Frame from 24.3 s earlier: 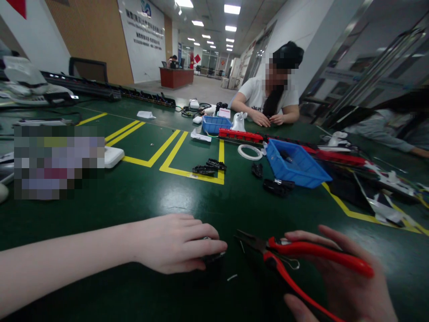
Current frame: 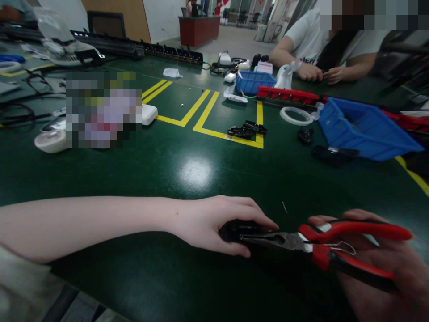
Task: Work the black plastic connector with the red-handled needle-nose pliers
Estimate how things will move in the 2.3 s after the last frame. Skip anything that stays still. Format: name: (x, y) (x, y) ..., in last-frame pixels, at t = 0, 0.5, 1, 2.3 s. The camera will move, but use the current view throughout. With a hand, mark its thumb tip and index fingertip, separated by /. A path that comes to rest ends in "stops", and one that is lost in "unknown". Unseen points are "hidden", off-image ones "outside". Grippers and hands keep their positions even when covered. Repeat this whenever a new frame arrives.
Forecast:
left hand: (250, 262)/(283, 232) (255, 271)/(285, 233) (251, 264)/(283, 234) (252, 272)/(279, 242)

